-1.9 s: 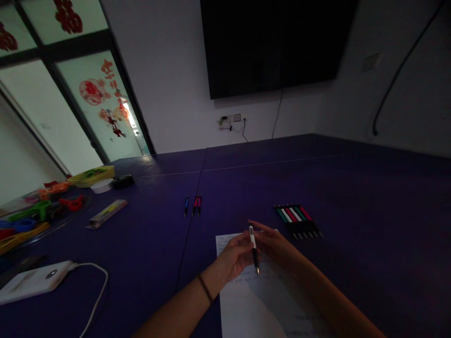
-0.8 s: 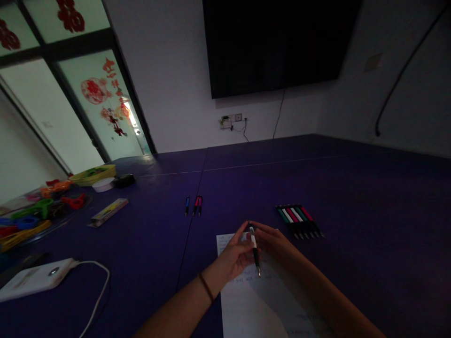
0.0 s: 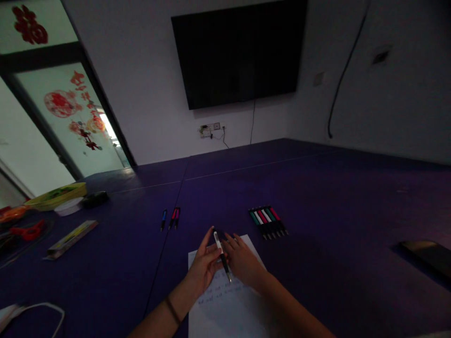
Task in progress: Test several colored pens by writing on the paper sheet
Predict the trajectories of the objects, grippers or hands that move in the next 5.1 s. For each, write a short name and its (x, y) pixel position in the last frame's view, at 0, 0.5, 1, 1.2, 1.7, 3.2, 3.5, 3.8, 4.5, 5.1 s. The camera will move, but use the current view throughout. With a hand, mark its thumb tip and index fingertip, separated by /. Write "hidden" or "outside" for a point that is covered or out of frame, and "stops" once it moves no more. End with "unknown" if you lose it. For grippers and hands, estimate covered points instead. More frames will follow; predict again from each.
white pen with black grip: (221, 253) (227, 223) (247, 225) (247, 225) (245, 226) (247, 226) (248, 228) (251, 228) stops
left hand: (222, 249)/(212, 230) (229, 222)/(219, 210) (250, 225)/(246, 212) (250, 225)/(246, 220) (245, 227)/(242, 216) (243, 225)/(240, 214) (243, 224)/(242, 214) (246, 223)/(245, 215) stops
right hand: (227, 256)/(219, 243) (205, 277)/(205, 252) (206, 281)/(200, 257) (205, 282)/(198, 257) (203, 285)/(203, 260) (203, 284)/(205, 264) (204, 283)/(204, 264) (205, 281)/(205, 263) (204, 281)/(202, 260) (206, 279)/(203, 264)

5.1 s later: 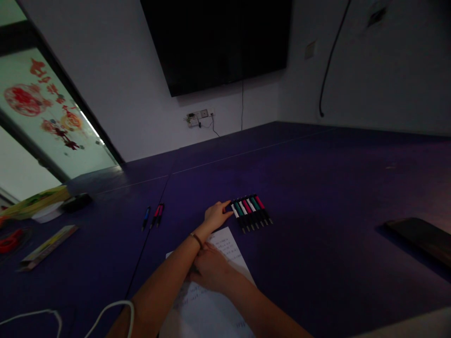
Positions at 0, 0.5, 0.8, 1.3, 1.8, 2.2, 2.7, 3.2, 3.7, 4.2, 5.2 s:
purple pen: (159, 215) (159, 215) (159, 215) (159, 215) (159, 215) (159, 215) (159, 215) (159, 215) (162, 212) (182, 203) (206, 236)
left hand: (233, 213)/(231, 202) (232, 212)/(231, 202) (233, 213)/(231, 202) (232, 213)/(231, 202) (222, 207)/(219, 196) (193, 330)/(180, 285) (193, 335)/(189, 278) (181, 264)/(180, 246) (167, 224)/(168, 220) (176, 221)/(178, 214) (209, 240)/(215, 233)
right hand: (186, 277)/(185, 260) (186, 277)/(184, 260) (186, 277)/(183, 260) (186, 277)/(184, 262) (185, 281)/(184, 257) (190, 278)/(185, 253) (200, 248)/(197, 237) (203, 250)/(201, 240) (203, 244)/(201, 239) (204, 233)/(202, 231) (209, 228)/(205, 227)

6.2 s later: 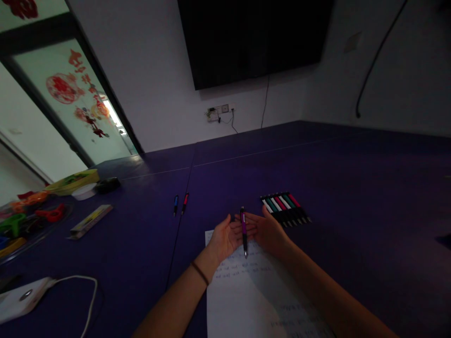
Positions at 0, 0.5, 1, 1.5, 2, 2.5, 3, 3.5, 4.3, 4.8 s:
purple pen: (244, 232) (244, 234) (248, 237) (247, 236) (247, 237) (250, 239) (229, 214) (243, 220) stops
left hand: (231, 216)/(247, 224) (245, 231)/(250, 225) (249, 233)/(254, 227) (250, 235)/(255, 226) (251, 239)/(255, 230) (253, 238)/(256, 231) (231, 217)/(228, 216) (239, 223)/(239, 219) (236, 217)/(240, 218) (238, 220)/(232, 239)
right hand: (260, 205)/(241, 216) (249, 217)/(241, 217) (246, 221)/(242, 219) (247, 221)/(243, 221) (247, 220)/(244, 222) (247, 221)/(245, 222) (244, 220)/(244, 227) (256, 209)/(262, 228) (255, 210)/(266, 227) (255, 210)/(267, 228)

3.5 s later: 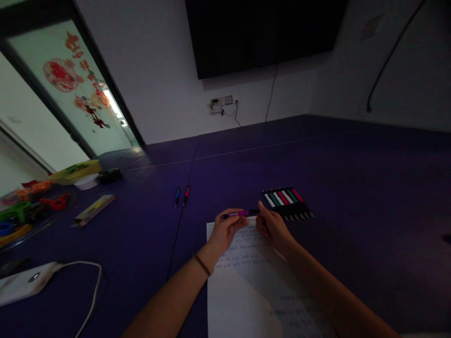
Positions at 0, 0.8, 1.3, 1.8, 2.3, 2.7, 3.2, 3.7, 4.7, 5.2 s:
purple pen: (245, 213) (245, 214) (245, 215) (242, 212) (242, 213) (237, 212) stops
left hand: (240, 216)/(240, 212) (237, 210)/(241, 211) (239, 213)/(233, 232) (234, 209)/(230, 226) (234, 209)/(232, 216) (229, 206)/(226, 215) stops
right hand: (258, 202)/(263, 222) (257, 204)/(267, 220) (257, 204)/(269, 221) (258, 207)/(258, 222) (256, 205)/(263, 223) (258, 204)/(255, 213) (255, 206)/(254, 213) (255, 206)/(254, 211) (252, 209)/(254, 207) (254, 206)/(255, 221)

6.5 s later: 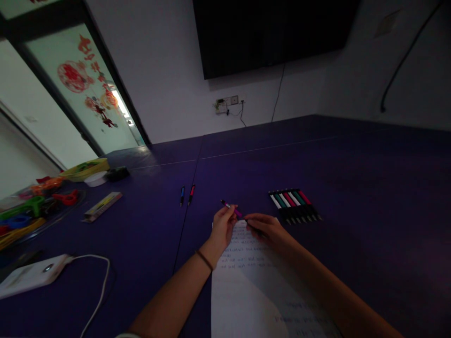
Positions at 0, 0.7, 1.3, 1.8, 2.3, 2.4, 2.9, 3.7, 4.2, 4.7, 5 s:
left hand: (235, 208)/(235, 208) (229, 205)/(232, 202) (237, 211)/(232, 210) (238, 216)/(232, 206) (242, 219)/(238, 205) (242, 220)/(239, 206) (242, 222)/(240, 205) (236, 217)/(234, 204) (238, 218)/(241, 207) stops
right hand: (248, 221)/(245, 220) (249, 225)/(239, 218) (253, 230)/(242, 223) (252, 233)/(241, 226) (251, 232)/(242, 226) (251, 232)/(241, 226) (252, 232)/(242, 225) (252, 231)/(243, 225) (253, 230)/(244, 224) stops

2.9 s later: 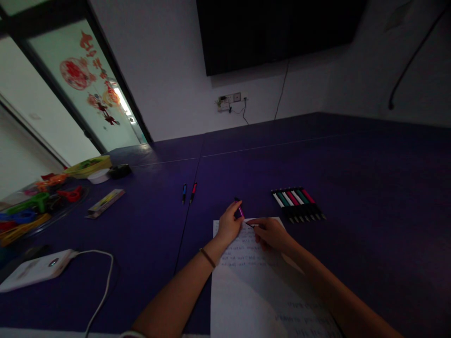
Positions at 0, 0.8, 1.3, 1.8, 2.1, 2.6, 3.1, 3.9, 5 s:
left hand: (244, 220)/(242, 203) (238, 215)/(236, 202) (240, 216)/(243, 205) (241, 217)/(242, 212) (242, 218)/(243, 212) (245, 220)/(246, 212) stops
right hand: (254, 230)/(244, 223) (254, 229)/(245, 223) (255, 228)/(246, 222) (257, 227)/(248, 220) (258, 226)/(249, 220) (258, 225)/(248, 219) (259, 224)/(252, 221) (260, 224)/(256, 222) (260, 224)/(254, 218)

